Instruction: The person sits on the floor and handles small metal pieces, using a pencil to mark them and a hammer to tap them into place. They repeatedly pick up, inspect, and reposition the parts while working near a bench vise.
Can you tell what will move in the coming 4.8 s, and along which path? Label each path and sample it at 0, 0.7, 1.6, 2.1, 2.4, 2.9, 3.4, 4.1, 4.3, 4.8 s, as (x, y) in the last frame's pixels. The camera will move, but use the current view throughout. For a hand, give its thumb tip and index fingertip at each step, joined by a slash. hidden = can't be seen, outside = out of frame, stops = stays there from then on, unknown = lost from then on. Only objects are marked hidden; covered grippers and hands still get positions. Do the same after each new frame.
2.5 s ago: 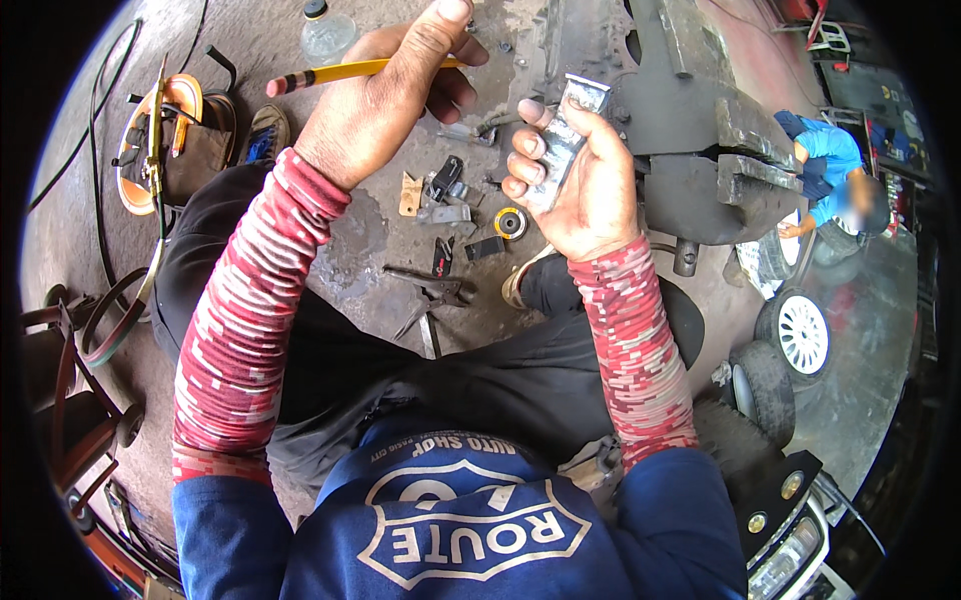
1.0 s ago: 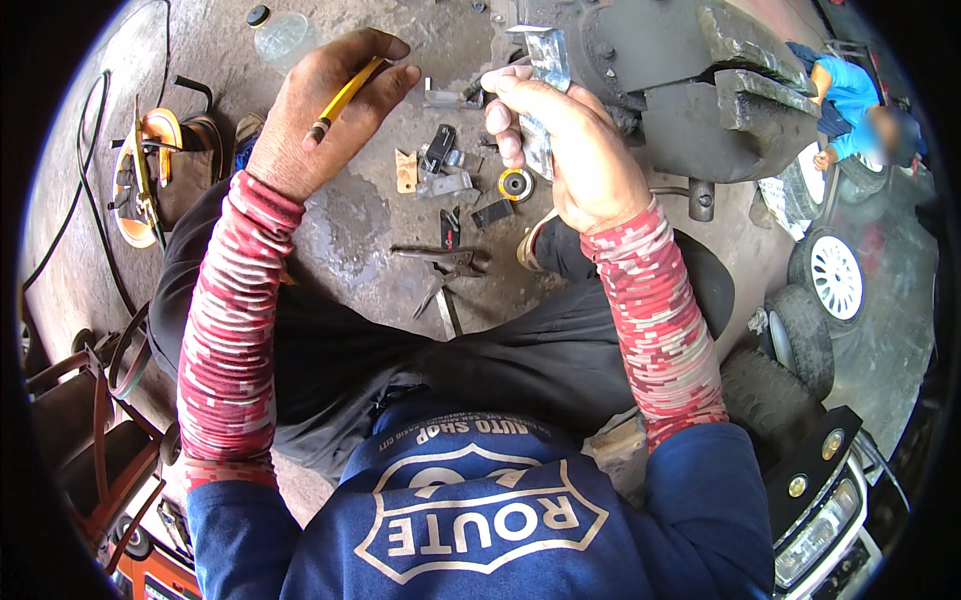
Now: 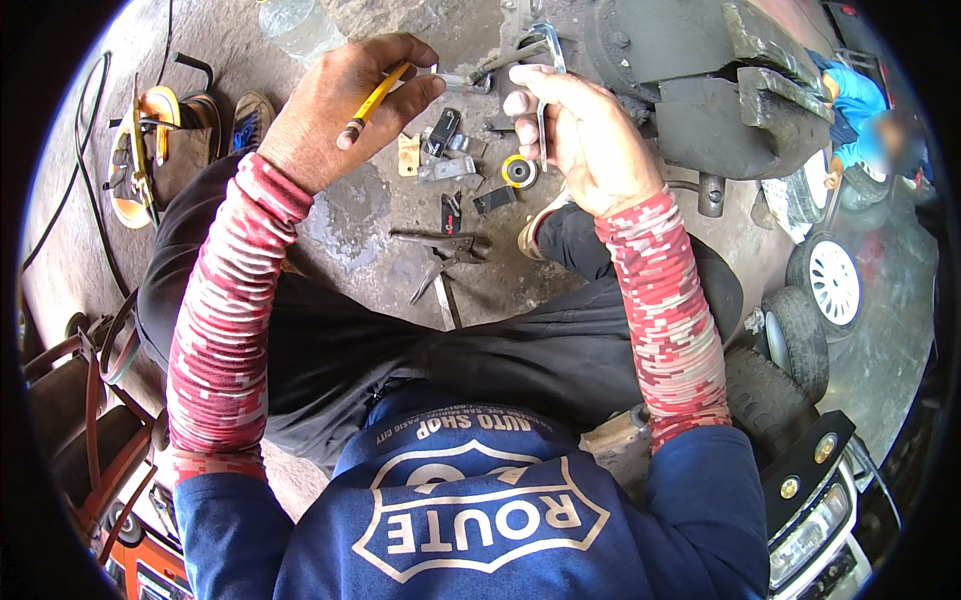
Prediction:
yellow pencil: (381, 94) (352, 66) (373, 57) (354, 53) (353, 62) (365, 47) (371, 26) (371, 107) (422, 185) (425, 147)
shiny bent metal bracket: (548, 93) (566, 103) (550, 116) (551, 117) (552, 112) (547, 89) (551, 90) (564, 106) (561, 113) (566, 138)
left hand: (433, 84)/(428, 64) (429, 58)/(417, 46) (397, 55)/(391, 51) outside/(404, 49) (417, 22)/(440, 56) (427, 62)/(436, 76) (369, 41)/(371, 66) (363, 113)/(359, 114) (417, 194)/(417, 195) (437, 159)/(419, 169)
right hand: (542, 74)/(517, 84) (581, 73)/(521, 68) (600, 74)/(511, 73) (588, 78)/(540, 87) (595, 69)/(545, 77) (595, 40)/(530, 54) (593, 42)/(543, 54) (585, 67)/(551, 77) (573, 77)/(546, 82) (550, 125)/(543, 121)

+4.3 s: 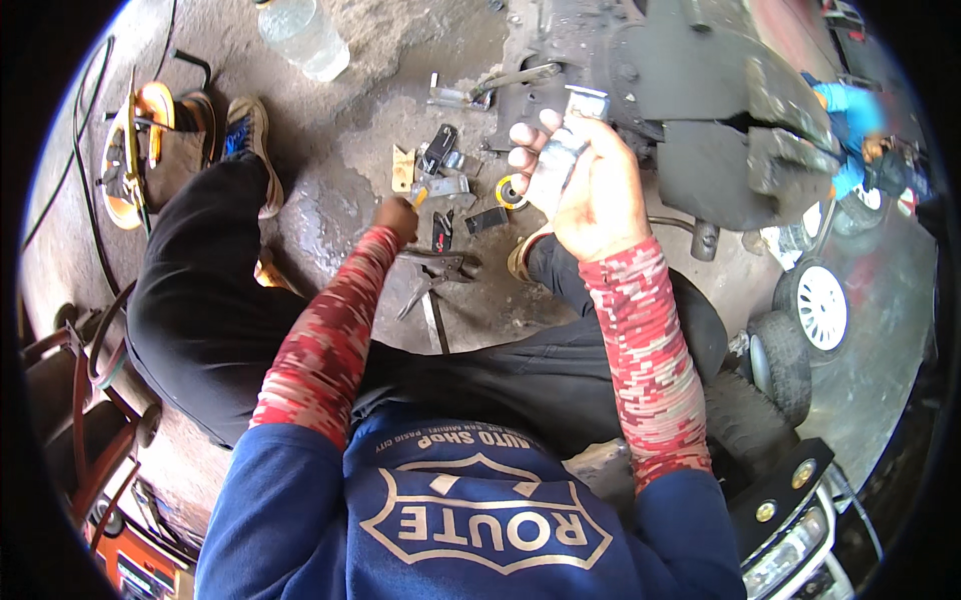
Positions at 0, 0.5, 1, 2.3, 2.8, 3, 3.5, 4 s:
yellow pencil: (414, 201) (420, 162) (402, 185) (419, 190) (417, 167) (375, 116) (337, 9) (346, 6)
shiny bent metal bracket: (562, 153) (565, 175) (472, 174) (462, 180) (482, 171) (501, 166) (511, 113) (514, 104)
silver metal strip with bent lip: (446, 186) (446, 186) hidden (424, 168) (434, 165) (399, 129) (362, 9) (354, 17)
flat gray metal strip: hidden hidden hidden (442, 171) (457, 159) (468, 140) (463, 56) (456, 54)
black metal plate: (438, 148) (438, 148) (435, 160) hidden hidden (456, 226) stops
left hand: (410, 210)/(410, 211) (431, 175)/(413, 184) (419, 202)/(420, 204) (448, 198)/(445, 209) (443, 180)/(438, 181) (411, 127)/(408, 125) (357, 38)/(377, 27) (396, 5)/(390, 22)
right hand: (577, 115)/(550, 119) (549, 160)/(542, 155) (466, 176)/(474, 179) (455, 188)/(467, 177) (461, 180)/(466, 176) (470, 155)/(467, 158) (475, 73)/(463, 83) (464, 72)/(461, 75)

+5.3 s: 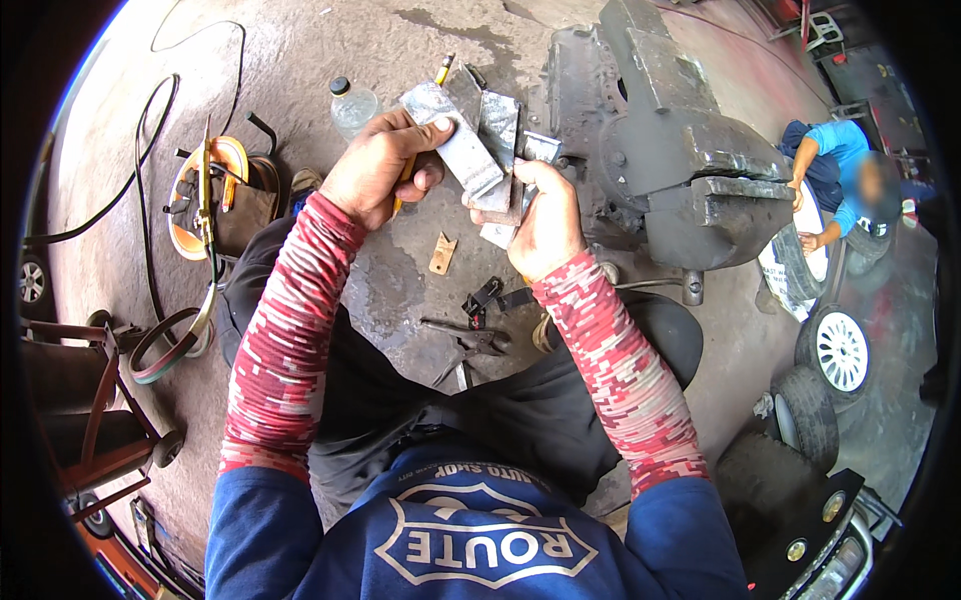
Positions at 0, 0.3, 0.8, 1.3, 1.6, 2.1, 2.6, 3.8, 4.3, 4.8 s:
yellow pencil: (417, 142) (413, 129) (414, 117) (413, 124) (421, 133) (406, 138) (412, 142) (378, 122) (382, 109) (371, 112)
shiny bent metal bracket: (522, 183) (526, 175) (527, 166) (525, 171) (518, 175) (508, 179) (494, 191) (523, 181) (535, 190) (554, 191)
silver metal strip with bent lip: (453, 141) (444, 140) (435, 138) (438, 143) (450, 153) (451, 146) (447, 158) (502, 169) (515, 170) (540, 169)
flat gray metal strip: (494, 147) (497, 148) (491, 148) (496, 154) (490, 152) (483, 148) (470, 159) (523, 155) hidden hidden
left hand: (451, 120)/(454, 135) (440, 117)/(439, 125) (437, 118)/(434, 127) (434, 126)/(427, 132) (450, 140)/(442, 143) (449, 132)/(446, 135) (446, 139)/(450, 143) (393, 81)/(432, 102) (401, 89)/(424, 103) (398, 83)/(419, 96)
right hand: (524, 160)/(487, 156) (513, 160)/(492, 155) (498, 178)/(491, 141) (507, 178)/(480, 167) (495, 174)/(485, 159) (484, 168)/(474, 151) (485, 175)/(463, 161) (507, 169)/(476, 153) (557, 152)/(479, 142) (582, 145)/(508, 139)

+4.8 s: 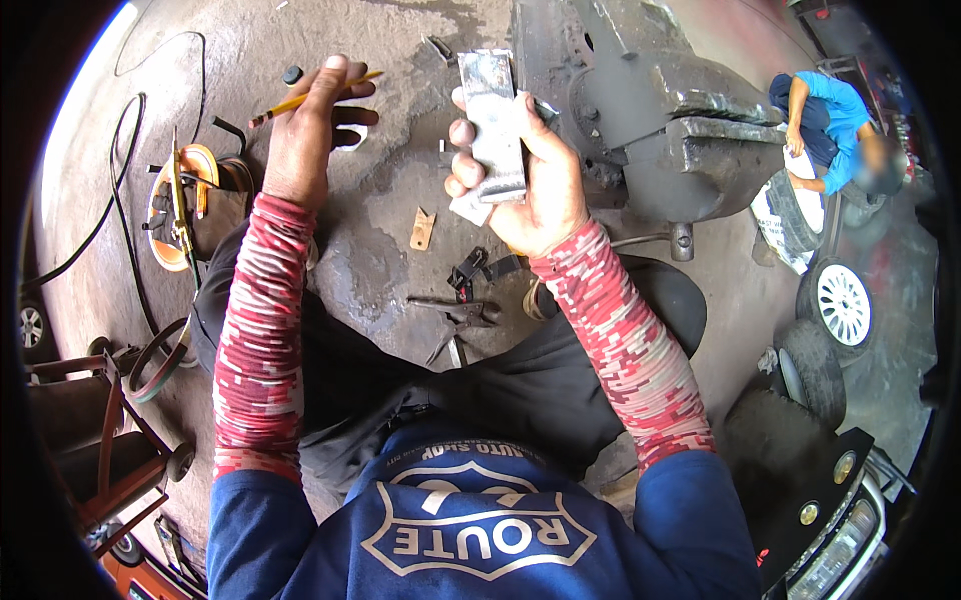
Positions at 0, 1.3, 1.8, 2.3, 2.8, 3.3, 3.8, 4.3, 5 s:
yellow pencil: (315, 96) (362, 181) (404, 210) (416, 227) (416, 227) (421, 310) (392, 308) (324, 303) (334, 247)
shiny bent metal bracket: (512, 150) (534, 206) (575, 227) (572, 236) (592, 237) (588, 235) (577, 223) (540, 141) hidden
silver metal strip with bent lip: (494, 127) (508, 196) (558, 218) (558, 232) (577, 238) (568, 238) (555, 220) (523, 141) hidden
tan cardboard template: (422, 229) (422, 229) (422, 229) (424, 224) (428, 225) (483, 239) stops
steel locking pliers: (459, 313) (459, 313) (459, 313) (459, 313) (459, 313) (455, 316) (464, 281) (378, 285) (383, 191)
left hand: (336, 62)/(365, 72) (371, 194)/(361, 185) (395, 212)/(397, 210) (431, 242)/(413, 238) (434, 239)/(414, 234) (436, 315)/(443, 302) (445, 311)/(454, 301) (360, 317)/(362, 319) (370, 257)/(373, 260)
right hand: (537, 97)/(457, 102) (534, 174)/(494, 176) (574, 202)/(546, 197) (570, 230)/(545, 224) (586, 234)/(557, 224) (579, 239)/(554, 227) (557, 217)/(531, 202) (516, 138)/(503, 115) (451, 195)/(428, 189)

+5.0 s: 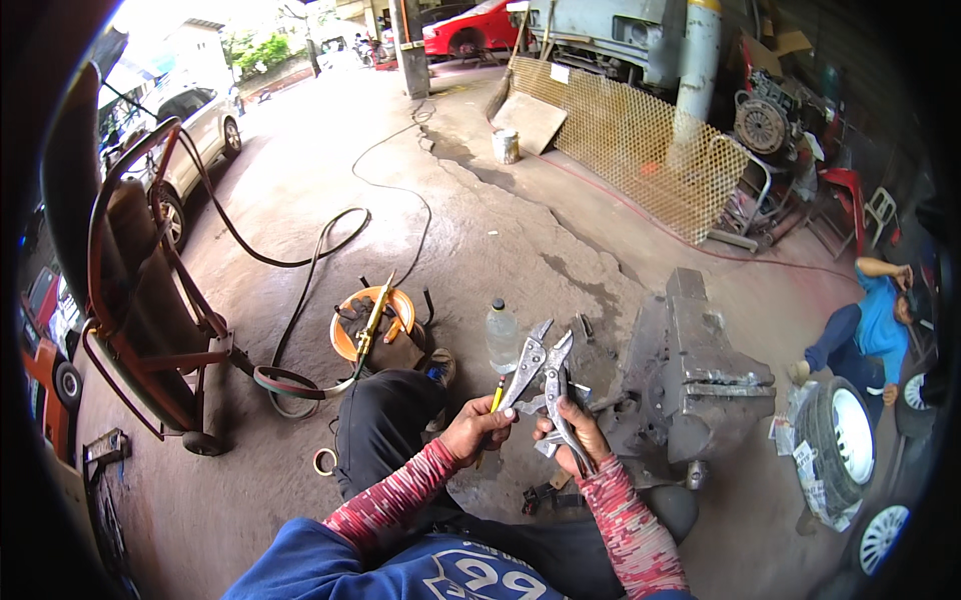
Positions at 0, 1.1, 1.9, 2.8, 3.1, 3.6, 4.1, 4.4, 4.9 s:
yellow pencil: (497, 399) (487, 422) (527, 482) (612, 315) (701, 327) (567, 283) (370, 341) hidden hidden
shiny bent metal bracket: hidden (607, 422) (645, 449) (583, 465) (577, 467) (594, 448) (568, 468) (568, 450) (617, 471)
silver metal strip with bent lip: hidden (598, 410) (635, 437) hidden hidden (584, 443) (570, 446) (564, 447) (610, 469)
steel locking pliers: (544, 375) (587, 387) (614, 408) (581, 429) (579, 440) (564, 423) (541, 451) (546, 430) (595, 443)
left hand: (511, 413)/(511, 416) (490, 404)/(502, 409) (524, 494)/(515, 496) (597, 327)/(598, 328) (684, 325)/(681, 320) (551, 300)/(547, 296) (368, 350)/(364, 351) (365, 316)/(358, 312) (518, 433)/(514, 431)
right hand: (563, 400)/(553, 396) (582, 418)/(581, 426) (612, 455)/(624, 449) (563, 471)/(578, 458) (561, 473)/(570, 470) (566, 463)/(574, 453) (547, 480)/(554, 475) (552, 460)/(559, 458) (593, 476)/(600, 474)

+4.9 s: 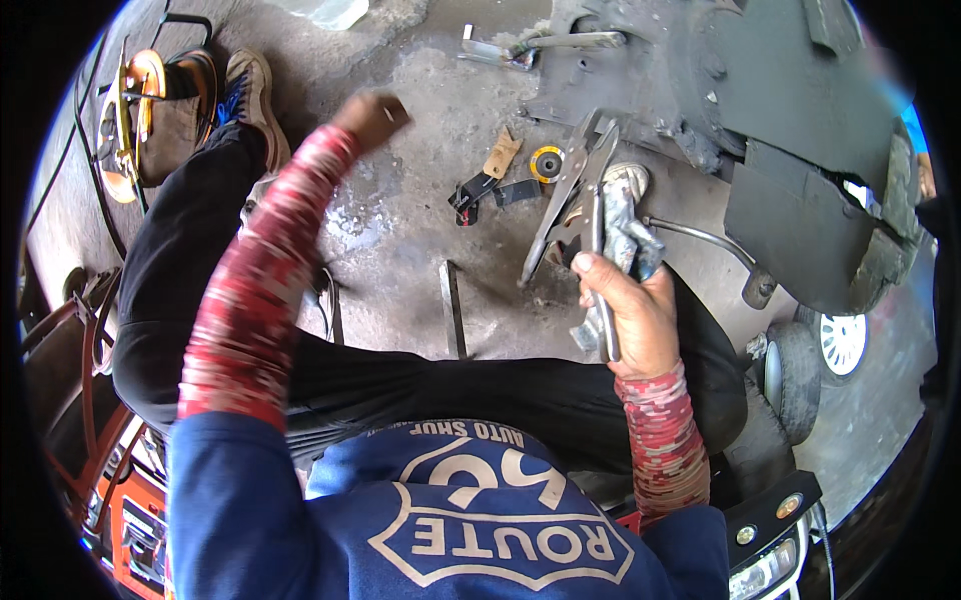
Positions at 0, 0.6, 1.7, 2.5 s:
shiny bent metal bracket: (631, 247) (542, 275) (581, 246) (586, 221)
steel locking pliers: (583, 187) (506, 249) (553, 219) (550, 217)
hammer: (571, 40) (571, 40) (528, 38) (110, 268)
left hand: (406, 121)/(398, 116) (426, 160)/(412, 172) (516, 16)/(509, 28) (98, 120)/(131, 141)
right hand: (582, 258)/(594, 245) (514, 312)/(521, 277) (542, 270)/(544, 270) (542, 229)/(542, 232)

